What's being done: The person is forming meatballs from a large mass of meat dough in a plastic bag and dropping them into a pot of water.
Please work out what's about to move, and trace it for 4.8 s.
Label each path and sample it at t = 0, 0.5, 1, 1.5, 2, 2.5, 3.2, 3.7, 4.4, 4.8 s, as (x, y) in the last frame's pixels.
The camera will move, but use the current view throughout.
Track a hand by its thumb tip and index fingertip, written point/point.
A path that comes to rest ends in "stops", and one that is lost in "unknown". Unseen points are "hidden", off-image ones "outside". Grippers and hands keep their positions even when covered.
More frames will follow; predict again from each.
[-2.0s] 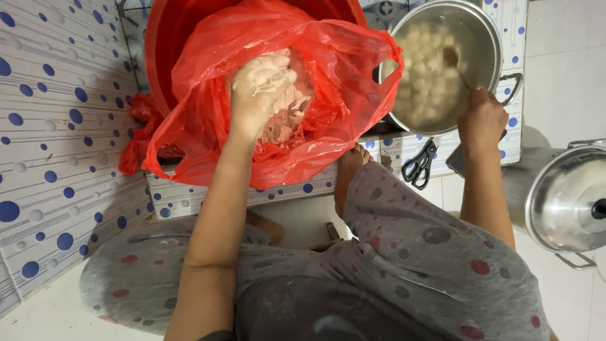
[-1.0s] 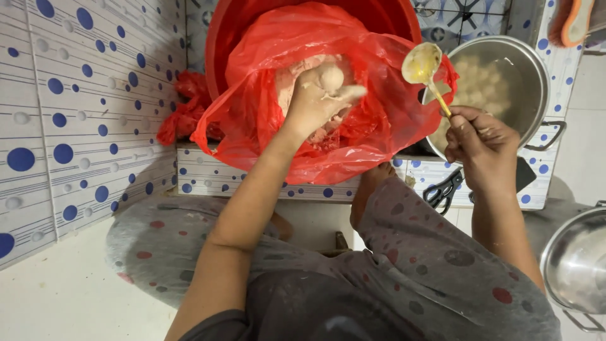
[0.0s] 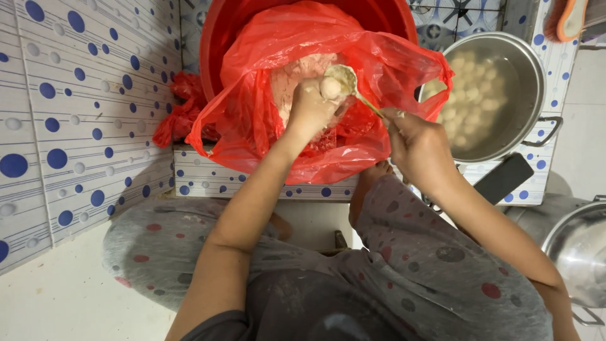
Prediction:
gold metal spoon: (356, 94) (464, 87) (487, 106) (363, 128) (364, 116) (359, 160) (376, 123) (380, 120) (398, 85) (364, 73)
pale raw meatball: (330, 88) (450, 70) hidden hidden hidden hidden hidden hidden hidden hidden
left hand: (349, 96)/(342, 97) (323, 91)/(321, 95) (321, 89)/(315, 95) (358, 100)/(363, 84) (351, 86)/(358, 93) (338, 84)/(328, 76) (343, 87)/(330, 70) (357, 88)/(350, 74) (360, 92)/(352, 68) (357, 94)/(341, 86)
right hand: (387, 122)/(379, 118) (488, 126)/(486, 143) (496, 140)/(490, 125) (397, 150)/(389, 143) (402, 133)/(393, 132) (397, 171)/(368, 158) (410, 149)/(402, 139) (415, 147)/(405, 139) (435, 122)/(424, 107) (420, 120)/(398, 99)

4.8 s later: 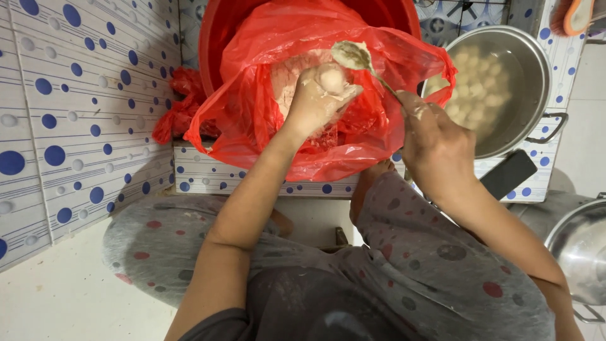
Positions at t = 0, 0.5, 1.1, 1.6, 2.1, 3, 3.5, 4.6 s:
gold metal spoon: (369, 69) (358, 102) (506, 127) (529, 110) (526, 90) (584, 88) (580, 75) (493, 73)
pale raw meatball: (331, 80) (338, 95) (498, 115) hidden hidden hidden hidden hidden
left hand: (362, 90)/(345, 82) (341, 96)/(341, 87) (325, 86)/(317, 93) (327, 99)/(325, 82) (308, 98)/(326, 81) (345, 128)/(336, 111) (341, 71)/(347, 23) (337, 86)/(330, 65)
right hand: (426, 117)/(404, 96) (397, 124)/(390, 119) (517, 158)/(511, 149) (509, 149)/(521, 136) (504, 136)/(510, 122) (548, 133)/(556, 122) (542, 131)/(549, 118) (484, 132)/(487, 111)

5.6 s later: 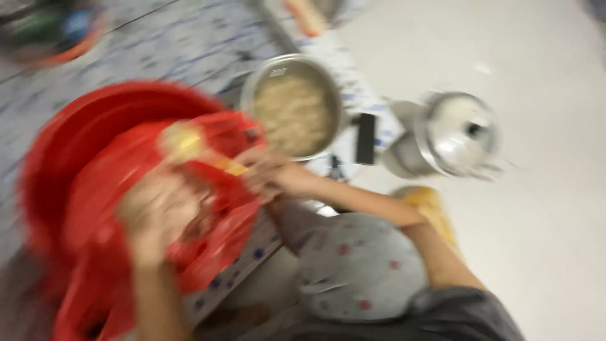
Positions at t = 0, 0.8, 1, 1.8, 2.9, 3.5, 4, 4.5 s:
gold metal spoon: (204, 154) (216, 157) (215, 156) (196, 150) (226, 159) (315, 109) (304, 70) (294, 72)
pale raw meatball: hidden hidden hidden (143, 190) (205, 158) hidden hidden hidden
left hand: (173, 204)/(163, 184) (203, 183)/(198, 184) (147, 178)/(169, 177) (177, 178)/(165, 173) (197, 186)/(193, 187) (190, 221)/(199, 182) (177, 211)/(166, 210) (134, 180)/(105, 161)
right hand: (246, 177)/(233, 164) (259, 182)/(243, 167) (260, 179)/(243, 165) (245, 162)/(232, 156) (267, 163)/(259, 157) (337, 125)/(329, 116) (314, 114)/(313, 101) (310, 114)/(306, 107)

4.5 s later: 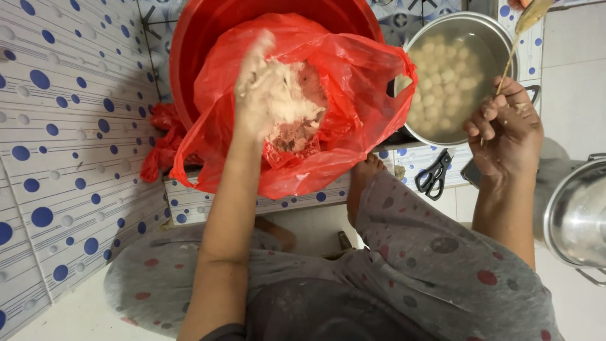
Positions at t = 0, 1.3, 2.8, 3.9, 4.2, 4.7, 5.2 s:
gold metal spoon: (519, 36) (523, 41) (447, 60) (317, 89) (325, 109) (474, 75) (493, 58)
pale raw meatball: hidden (296, 89) (300, 90) (294, 94) (310, 104) (464, 65) hidden
left hand: (283, 68)/(265, 34) (316, 101)/(308, 82) (319, 101)/(316, 89) (320, 103)/(308, 107) (311, 107)/(312, 104) (292, 141)/(310, 112) (282, 131)/(289, 131)
right hand: (495, 95)/(497, 85) (502, 103)/(502, 92) (446, 122)/(446, 107) (362, 119)/(353, 112) (361, 127)/(355, 123) (487, 109)/(482, 105) (497, 92)/(494, 84)

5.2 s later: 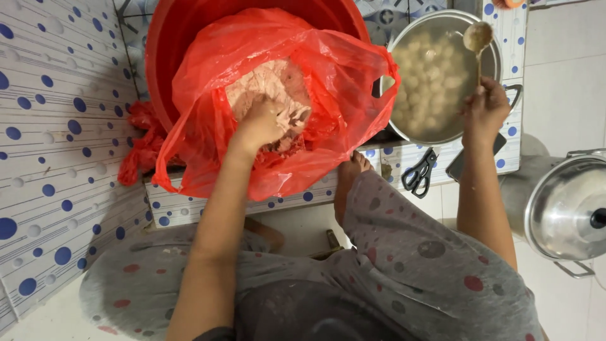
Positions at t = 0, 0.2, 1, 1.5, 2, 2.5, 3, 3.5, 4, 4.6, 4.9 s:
gold metal spoon: (478, 53) (476, 50) (444, 48) (440, 48) (439, 49) (432, 49) (325, 82) (311, 103) (466, 73) (496, 73) (469, 61)
pale raw meatball: hidden hidden (279, 78) (281, 82) (279, 83) (285, 85) (288, 90) (293, 97) (456, 62) hidden hidden
left hand: (267, 128)/(274, 128) (286, 104)/(268, 110) (307, 88)/(278, 62) (304, 96)/(301, 85) (308, 85)/(302, 94) (310, 86)/(291, 97) (314, 101)/(300, 96) (294, 101)/(291, 101) (273, 129)/(279, 97) (296, 104)/(294, 103) (283, 76)/(280, 59)
right hand: (481, 88)/(479, 79) (478, 89)/(477, 82) (455, 91)/(449, 85) (451, 92)/(445, 85) (450, 92)/(444, 86) (444, 95)/(438, 86) (366, 117)/(352, 107) (348, 127)/(338, 124) (479, 111)/(475, 106) (500, 110)/(496, 102) (479, 104)/(474, 94)

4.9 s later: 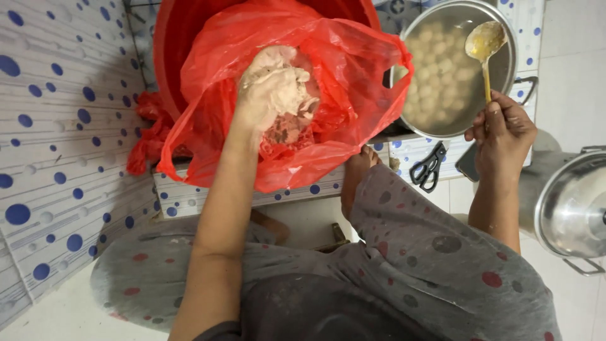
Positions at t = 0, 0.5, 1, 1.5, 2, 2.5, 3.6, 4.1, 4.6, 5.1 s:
gold metal spoon: (485, 59) (474, 62) (472, 63) (470, 63) (469, 62) (467, 57) (316, 97) (463, 49) (455, 55) (424, 68)
pale raw meatball: hidden (282, 66) (283, 75) (280, 75) (277, 73) (279, 71) (300, 92) (453, 34) hidden hidden
left hand: (293, 73)/(290, 55) (310, 86)/(292, 57) (308, 82)/(279, 62) (308, 81)/(304, 69) (307, 71)/(300, 76) (320, 85)/(293, 82) (301, 90)/(301, 95) (295, 95)/(289, 92) (277, 115)/(277, 110) (293, 86)/(286, 79)
right hand: (494, 102)/(488, 92) (483, 103)/(476, 95) (481, 104)/(476, 98) (481, 104)/(474, 96) (479, 103)/(473, 96) (478, 102)/(472, 92) (358, 120)/(346, 115) (474, 87)/(469, 79) (466, 84)/(460, 77) (439, 86)/(433, 83)

